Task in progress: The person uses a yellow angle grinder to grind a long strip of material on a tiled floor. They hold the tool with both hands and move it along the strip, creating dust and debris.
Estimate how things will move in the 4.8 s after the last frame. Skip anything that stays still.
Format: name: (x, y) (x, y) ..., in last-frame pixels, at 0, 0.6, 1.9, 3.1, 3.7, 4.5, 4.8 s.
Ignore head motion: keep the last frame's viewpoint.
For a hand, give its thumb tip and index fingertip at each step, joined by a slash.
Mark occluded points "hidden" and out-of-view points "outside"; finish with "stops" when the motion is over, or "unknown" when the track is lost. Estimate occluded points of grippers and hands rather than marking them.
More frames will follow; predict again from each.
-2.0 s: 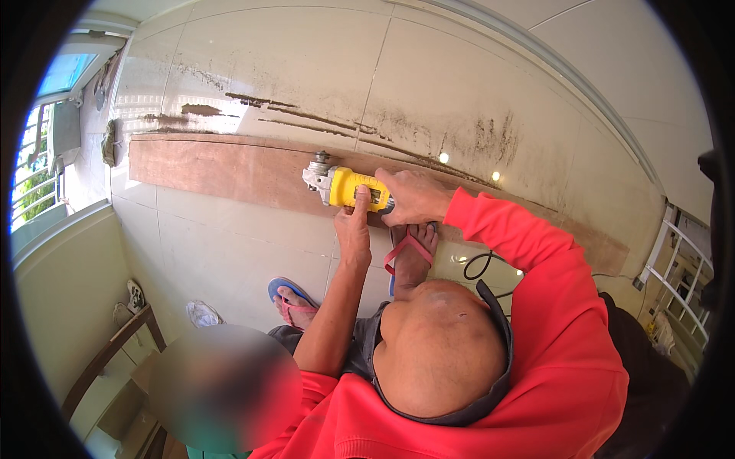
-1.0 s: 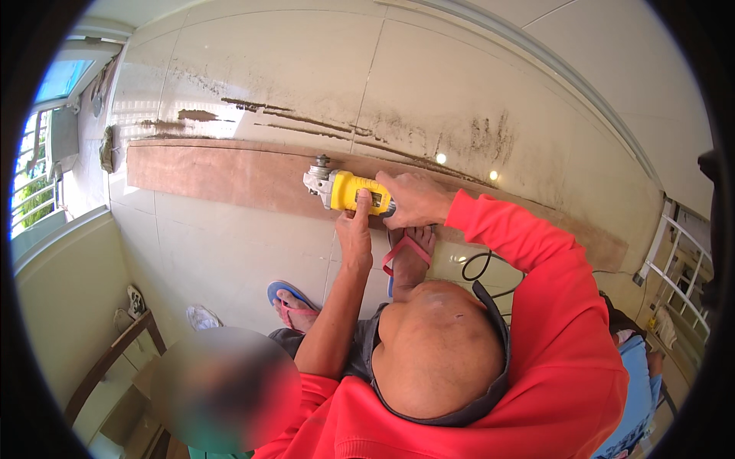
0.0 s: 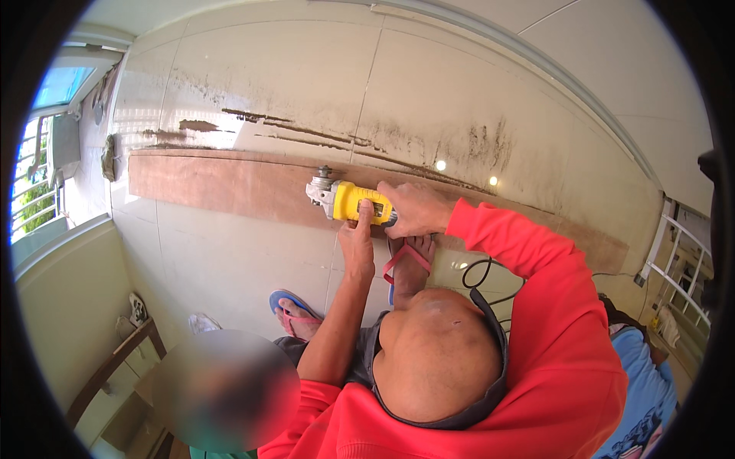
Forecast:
yellow angle grinder: (349, 201) (352, 201) (359, 201) (367, 203) stops
left hand: (365, 200)/(368, 203) (368, 200)/(370, 204) (377, 201)/(380, 205) (384, 202)/(390, 211) stops
right hand: (391, 230)/(389, 198) (394, 231)/(390, 197) (401, 231)/(399, 199) (409, 232)/(407, 198) stops

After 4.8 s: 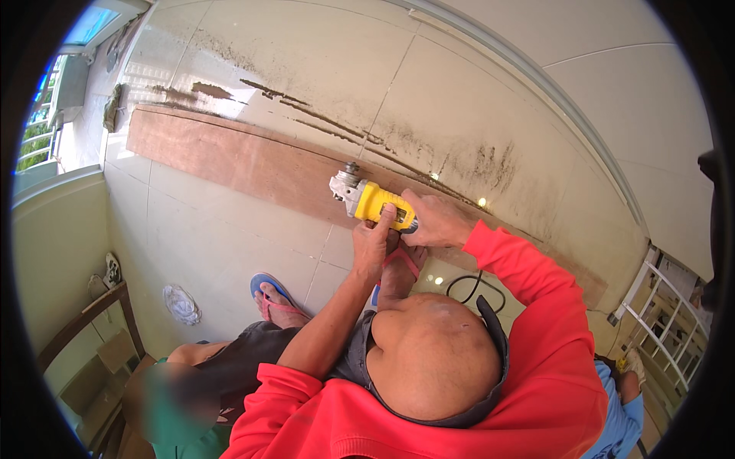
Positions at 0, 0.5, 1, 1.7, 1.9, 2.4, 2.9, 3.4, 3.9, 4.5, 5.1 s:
yellow angle grinder: (371, 202) (377, 204) (376, 203) (378, 205) (382, 207) (406, 203) (466, 221) (527, 206) (528, 198) (529, 197) (522, 200)
left hand: (390, 204)/(391, 216) (397, 209)/(396, 222) (396, 208)/(396, 223) (397, 208)/(395, 224) (403, 212)/(401, 221) (439, 213)/(438, 211) (510, 253)/(514, 244) (557, 241)/(545, 221) (558, 229)/(545, 207) (559, 226)/(541, 201) (545, 230)/(526, 203)
right hand: (407, 238)/(410, 203) (413, 240)/(415, 205) (413, 241)/(415, 205) (413, 240)/(415, 207) (417, 243)/(419, 210) (439, 255)/(449, 214) (486, 293)/(507, 248) (522, 271)/(550, 235) (524, 252)/(546, 218) (522, 249)/(544, 215) (510, 253)/(530, 215)

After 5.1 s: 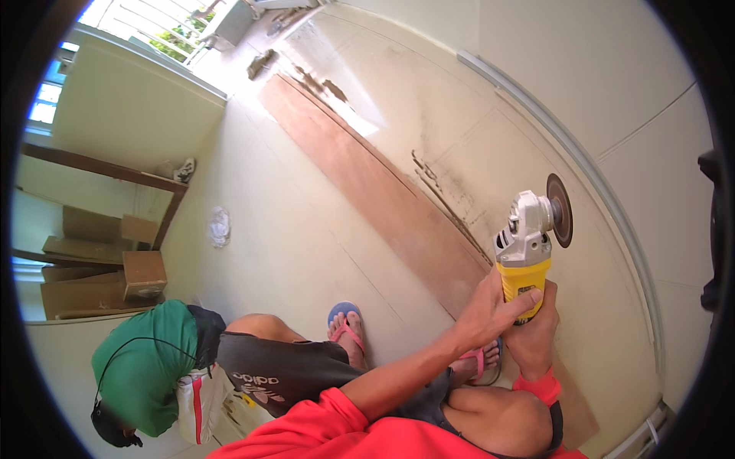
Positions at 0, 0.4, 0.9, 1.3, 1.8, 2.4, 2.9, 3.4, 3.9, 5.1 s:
yellow angle grinder: (525, 258) (504, 269) (458, 265) (418, 268) (403, 256) (392, 227) (394, 209) (394, 209) (395, 209) (400, 215)
left hand: (536, 292)/(529, 265) (520, 303)/(522, 283) (479, 290)/(478, 277) (430, 285)/(439, 273) (412, 269)/(422, 262) (398, 232)/(410, 238) (400, 209)/(408, 221) (401, 206)/(407, 221) (403, 207)/(408, 225) (409, 214)/(412, 233)
right hand: (496, 307)/(530, 280) (481, 322)/(519, 289) (459, 314)/(486, 280) (439, 312)/(459, 281) (429, 298)/(444, 273) (410, 269)/(427, 247) (400, 251)/(423, 230) (403, 248)/(422, 229) (401, 251)/(423, 229) (409, 258)/(428, 234)

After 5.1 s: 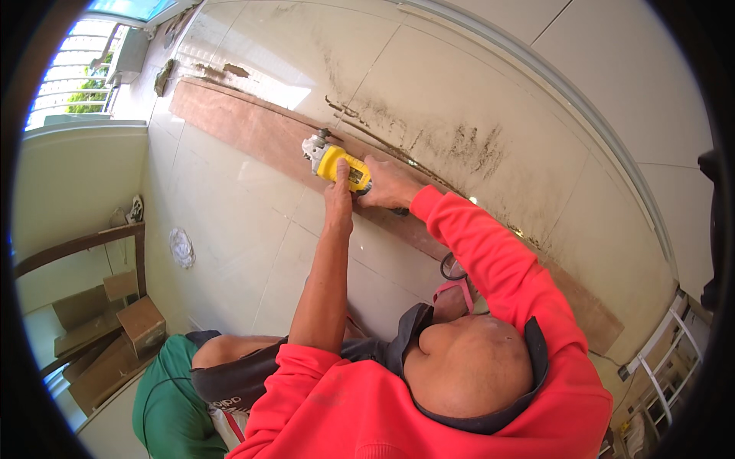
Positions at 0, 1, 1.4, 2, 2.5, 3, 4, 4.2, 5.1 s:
yellow angle grinder: (334, 163) (338, 166) (339, 167) (340, 167) (343, 169) stops
left hand: (341, 159)/(355, 177) (345, 161)/(359, 177) (347, 162)/(361, 178) (348, 162)/(360, 178) (351, 164)/(362, 180) (352, 164)/(362, 177) (357, 167)/(363, 178) stops
right hand: (358, 203)/(371, 172) (367, 206)/(377, 176) (370, 207)/(377, 176) (369, 206)/(377, 176) (373, 209)/(382, 178) stops

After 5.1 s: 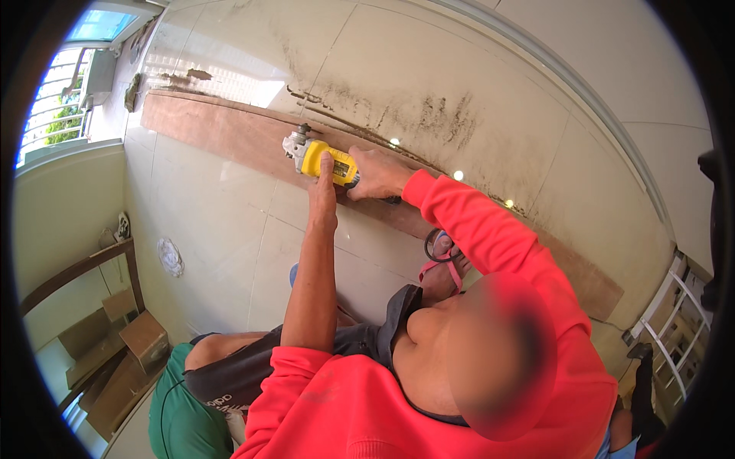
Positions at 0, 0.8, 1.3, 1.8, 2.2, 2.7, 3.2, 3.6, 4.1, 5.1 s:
yellow angle grinder: (317, 158) (321, 160) (321, 160) (325, 161) (327, 162) (329, 163) (329, 163) (333, 165) stops
left hand: (325, 153)/(337, 166) (329, 154)/(342, 169) (329, 155)/(341, 170) (333, 156)/(346, 171) (336, 159)/(347, 172) (336, 157)/(349, 174) (337, 159)/(349, 174) (341, 159)/(353, 172) stops
right hand: (351, 195)/(358, 163) (356, 196)/(362, 165) (357, 196)/(363, 165) (360, 198)/(366, 166) (364, 198)/(368, 167) (365, 199)/(369, 168) (366, 199)/(370, 168) (371, 201)/(375, 170) stops

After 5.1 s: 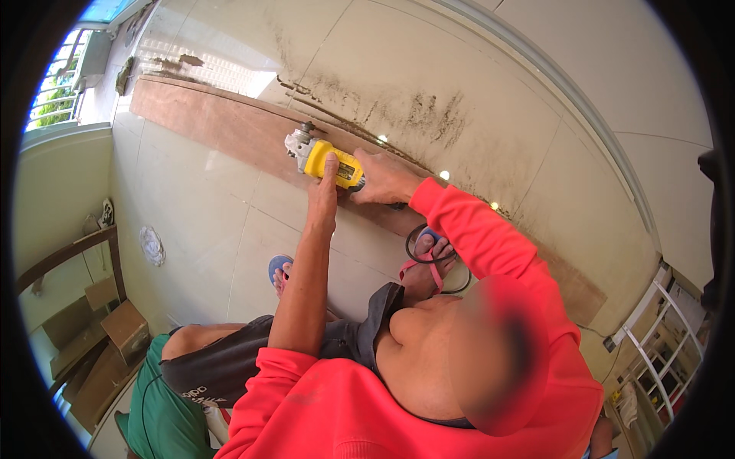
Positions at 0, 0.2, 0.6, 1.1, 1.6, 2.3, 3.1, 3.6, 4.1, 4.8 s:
left hand: (329, 153)/(341, 168) (330, 153)/(340, 168) (331, 154)/(340, 169) (331, 154)/(340, 169) (335, 156)/(343, 170) (337, 156)/(346, 173) (340, 157)/(350, 174) (343, 158)/(351, 174) (343, 158)/(352, 175) (266, 189)/(235, 161)

